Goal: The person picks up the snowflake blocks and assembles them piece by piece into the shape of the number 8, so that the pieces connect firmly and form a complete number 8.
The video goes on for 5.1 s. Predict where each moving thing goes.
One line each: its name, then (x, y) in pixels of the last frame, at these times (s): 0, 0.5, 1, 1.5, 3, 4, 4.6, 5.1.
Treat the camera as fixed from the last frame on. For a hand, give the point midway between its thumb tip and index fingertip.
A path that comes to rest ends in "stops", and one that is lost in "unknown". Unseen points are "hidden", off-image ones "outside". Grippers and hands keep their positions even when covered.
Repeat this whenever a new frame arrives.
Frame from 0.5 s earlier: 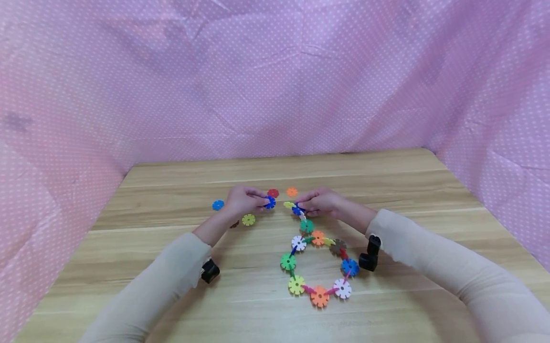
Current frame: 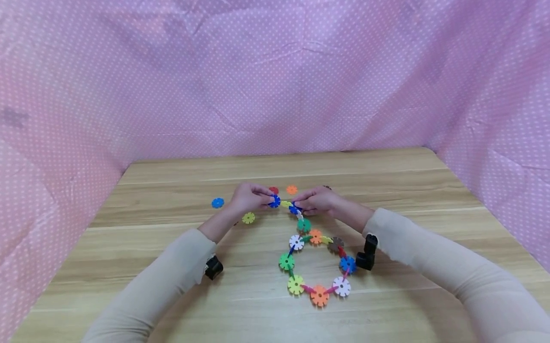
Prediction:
multicolored snowflake block assembly: (315, 236) (316, 237) (313, 238) (314, 239) (306, 245) (314, 243) stops
dark blue snowflake block: (274, 201) (275, 204) (276, 205) (277, 204) (292, 198) stops
yellow snowflake block: (248, 218) (248, 218) (248, 218) (248, 218) (248, 218) (250, 215) (247, 216) (259, 213)
left hand: (271, 199) (274, 201) (274, 201) (275, 201) (287, 196) (250, 219) (244, 220) (256, 213)
right hand: (293, 204) (292, 206) (290, 208) (291, 209) (298, 197) (299, 191) stops

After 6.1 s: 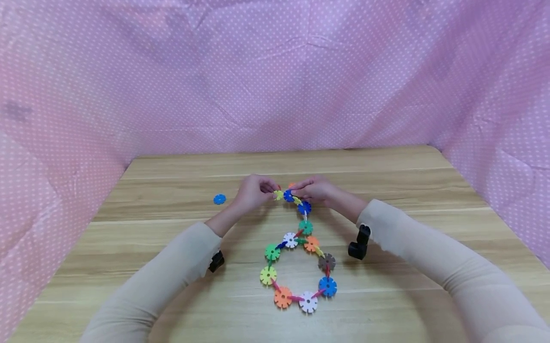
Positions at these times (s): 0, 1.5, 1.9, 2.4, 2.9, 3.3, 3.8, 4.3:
dark blue snowflake block: (289, 195) (300, 195) stops
yellow snowflake block: (279, 194) (292, 192) stops
brown snowflake block: hidden (234, 217) (233, 216) (234, 219) (253, 214) (272, 195) (279, 192) (280, 191)
left hand: (276, 195) (259, 199) (231, 218) (230, 221) (249, 212) (268, 193) (272, 189) (275, 190)

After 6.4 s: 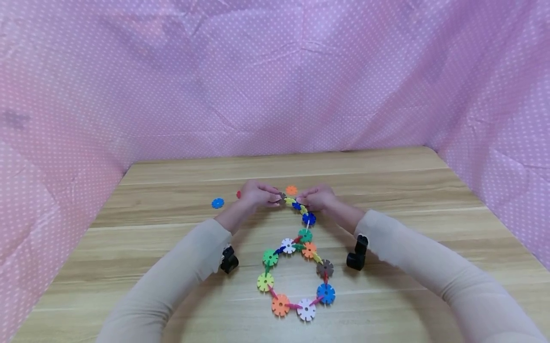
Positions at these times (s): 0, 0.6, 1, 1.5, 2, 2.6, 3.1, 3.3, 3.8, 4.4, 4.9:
dark blue snowflake block: (297, 205) (302, 202) (308, 203) (314, 201) (318, 202) stops
yellow snowflake block: (290, 200) (293, 197) (300, 198) (307, 196) (310, 197) stops
brown snowflake block: (282, 198) (286, 195) (291, 196) (299, 192) (302, 193) (301, 194) (301, 194) (300, 193) (301, 194) stops
dark blue snowflake block: (240, 209) (240, 209) (240, 209) (240, 209) (239, 209) (243, 207) (286, 195) (290, 194) (293, 196) stops
left hand: (277, 196) (282, 193) (287, 192) (249, 199) (238, 212) (240, 208) (282, 196) (285, 194) (289, 196) (292, 195) (270, 188)
right hand: (294, 200) (297, 192) (289, 191) (298, 188) stops

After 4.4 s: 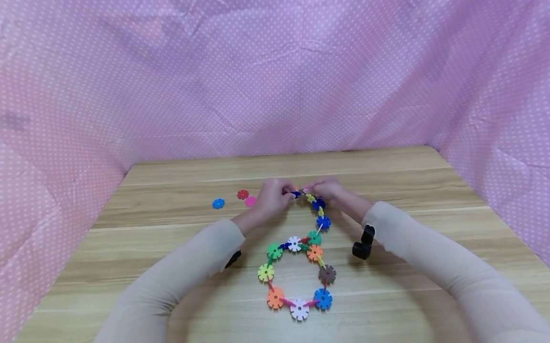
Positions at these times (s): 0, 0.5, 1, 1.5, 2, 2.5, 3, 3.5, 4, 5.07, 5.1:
multicolored snowflake block assembly: (315, 253) (316, 252) (316, 251) (315, 251) (315, 251) (313, 252) (313, 252) (312, 253) (309, 253) (288, 256) (288, 256)
dark blue snowflake block: (318, 204) (320, 202) (319, 202) (319, 202) (318, 203) (316, 204) (315, 204) (315, 205) (315, 207) (315, 217) (315, 217)
light blue snowflake block: (218, 203) (218, 203) (219, 203) (222, 203) (260, 200) (280, 196) (281, 195) (283, 195) (284, 192) (290, 192) (290, 192)
left hand: (292, 195) (271, 188) (214, 202) (217, 204) (256, 200) (277, 196) (278, 194) (281, 194) (282, 191) (279, 190) (277, 190)
right hand: (302, 190) (302, 188) (302, 187) (301, 188) (301, 188) (300, 189) (300, 189) (299, 191) (300, 192) (291, 189) (291, 189)

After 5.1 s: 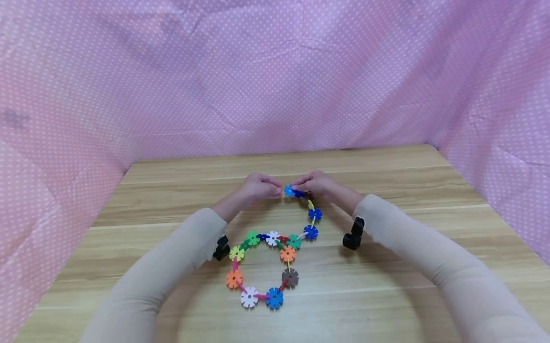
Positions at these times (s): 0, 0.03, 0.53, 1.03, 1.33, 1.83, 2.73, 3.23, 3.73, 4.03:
yellow snowflake block: (310, 205) (310, 205) (318, 209) (319, 211) (318, 211) (318, 211) stops
pink snowflake block: (251, 200) (251, 200) (251, 200) (251, 201) (250, 202) (274, 201) (288, 193) (288, 197) stops
left hand: (279, 189) (277, 189) (246, 206) (246, 204) (246, 203) (271, 202) (286, 197) (287, 199) (243, 193) (241, 194)

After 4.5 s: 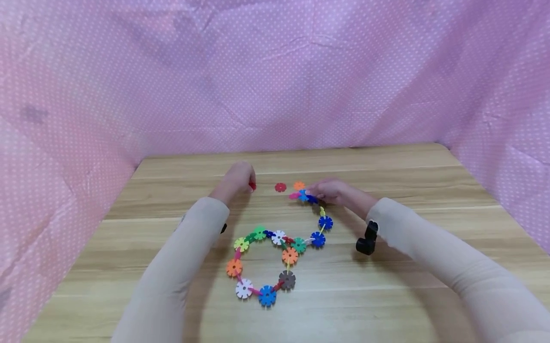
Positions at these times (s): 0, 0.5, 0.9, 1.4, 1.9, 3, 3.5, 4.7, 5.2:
multicolored snowflake block assembly: (290, 256) (290, 257) (290, 257) (290, 256) (290, 256) (290, 256) (290, 256) (272, 250) (265, 254)
dark blue snowflake block: (326, 223) (325, 223) (325, 223) (325, 222) (325, 222) (326, 223) (326, 224) (320, 234) (317, 244)
yellow snowflake block: (322, 212) (322, 211) (322, 211) (322, 212) (322, 211) (322, 211) (324, 211) (321, 220) (320, 234)
brown snowflake block: (319, 204) (319, 204) (319, 204) (318, 203) (319, 203) (318, 205) (319, 206) (320, 210) (321, 226)
dark blue snowflake block: (312, 198) (312, 198) (312, 199) (311, 198) (312, 198) (313, 197) (314, 198) (317, 205) (317, 214)
light blue snowflake block: (303, 196) (303, 195) (303, 196) (302, 196) (303, 195) (304, 194) (305, 195) (311, 198) (312, 207)
coral red snowflake block: (253, 187) (253, 186) (253, 186) (253, 186) (254, 185) (285, 198) (286, 197) (293, 193) (295, 200)
left hand: (249, 190) (249, 191) (248, 190) (249, 190) (251, 188) (281, 196) (281, 195) (290, 192) (293, 196)
right hand: (304, 192) (304, 193) (304, 193) (304, 192) (304, 192) (306, 191) (306, 192) (313, 198) (303, 196)

